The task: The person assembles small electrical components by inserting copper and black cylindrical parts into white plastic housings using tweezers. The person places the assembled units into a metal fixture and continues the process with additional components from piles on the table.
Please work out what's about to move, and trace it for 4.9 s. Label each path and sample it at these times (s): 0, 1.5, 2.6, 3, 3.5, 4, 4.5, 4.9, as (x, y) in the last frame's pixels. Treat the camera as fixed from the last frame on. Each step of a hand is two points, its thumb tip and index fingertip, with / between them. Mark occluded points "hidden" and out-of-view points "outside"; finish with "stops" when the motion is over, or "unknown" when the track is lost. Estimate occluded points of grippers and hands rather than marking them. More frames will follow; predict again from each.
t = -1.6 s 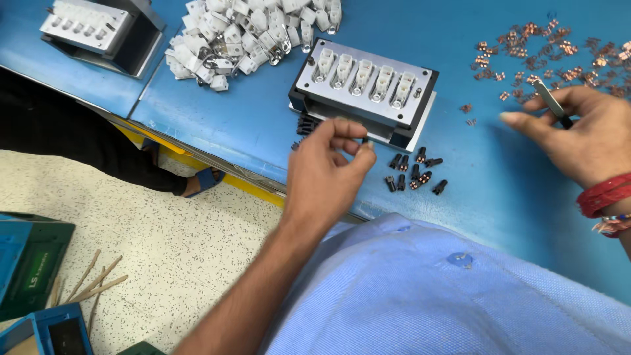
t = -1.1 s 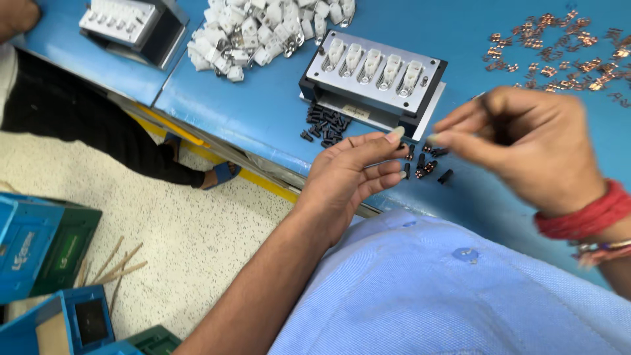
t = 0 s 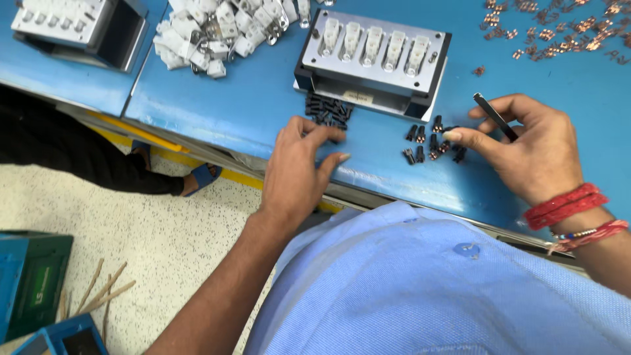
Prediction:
metal tweezers: (496, 117) (503, 124) (484, 128) (510, 90) (506, 171) (519, 128) (453, 167) (549, 62)
black cylindrical part: hidden (411, 112) (455, 139) stops
black cylindrical part: hidden hidden hidden hidden (375, 154) (468, 119) (417, 180) (419, 164)
small copper clip: (478, 71) (478, 71) (478, 71) (493, 90) (488, 102) (480, 121) (445, 148) (425, 164)
left hand: (345, 157)/(340, 136) (408, 126)/(405, 127) (360, 144)/(334, 119) (350, 145)/(336, 138) (374, 139)/(365, 145) (449, 114)/(457, 131) (412, 172)/(405, 173) (348, 127)/(337, 110)
right hand: (447, 138)/(467, 122) (488, 140)/(483, 137) (437, 160)/(466, 131) (478, 106)/(499, 82) (480, 181)/(477, 167) (480, 137)/(489, 100) (429, 193)/(426, 176) (512, 69)/(527, 60)

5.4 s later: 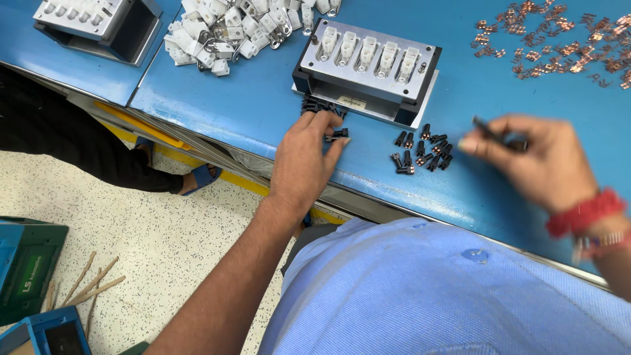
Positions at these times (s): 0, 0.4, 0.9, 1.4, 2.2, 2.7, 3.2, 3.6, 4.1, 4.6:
metal tweezers: (495, 136) (487, 152) (491, 114) (479, 177) (531, 99) (526, 43) (491, 149) (478, 182) (462, 162) (496, 138)
black cylindrical part: hidden (383, 124) (444, 130) (434, 150) (419, 178) stops
black cylindrical part: (340, 133) (340, 133) (340, 133) (340, 133) (343, 132) (348, 135) (439, 139) (436, 156) (432, 174) (429, 188)
left hand: (345, 140)/(336, 126) (380, 138)/(378, 120) (428, 122)/(439, 120) (443, 184)/(441, 186) (358, 136)/(347, 129) (361, 139)/(348, 130) (430, 155)/(433, 145) (448, 197)/(432, 172) (348, 116)/(332, 106) (354, 122)/(337, 116)
right hand: (471, 150)/(474, 139) (463, 169)/(454, 159) (464, 136)/(457, 127) (453, 200)/(440, 172) (505, 106)/(515, 97) (485, 65)/(507, 57) (449, 163)/(453, 135) (444, 217)/(431, 190) (421, 188)/(457, 166) (461, 155)/(477, 143)

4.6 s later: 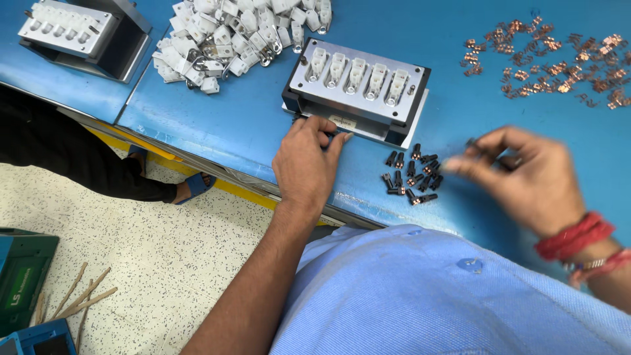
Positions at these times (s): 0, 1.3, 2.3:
metal tweezers: (488, 155) (527, 134) (459, 127)
black cylindrical part: (332, 133) (433, 149) (423, 154)
left hand: (348, 137)/(330, 131) (433, 139)/(439, 142) (327, 142)/(303, 127)
right hand: (454, 171)/(470, 159) (495, 152)/(491, 137) (431, 142)/(445, 132)

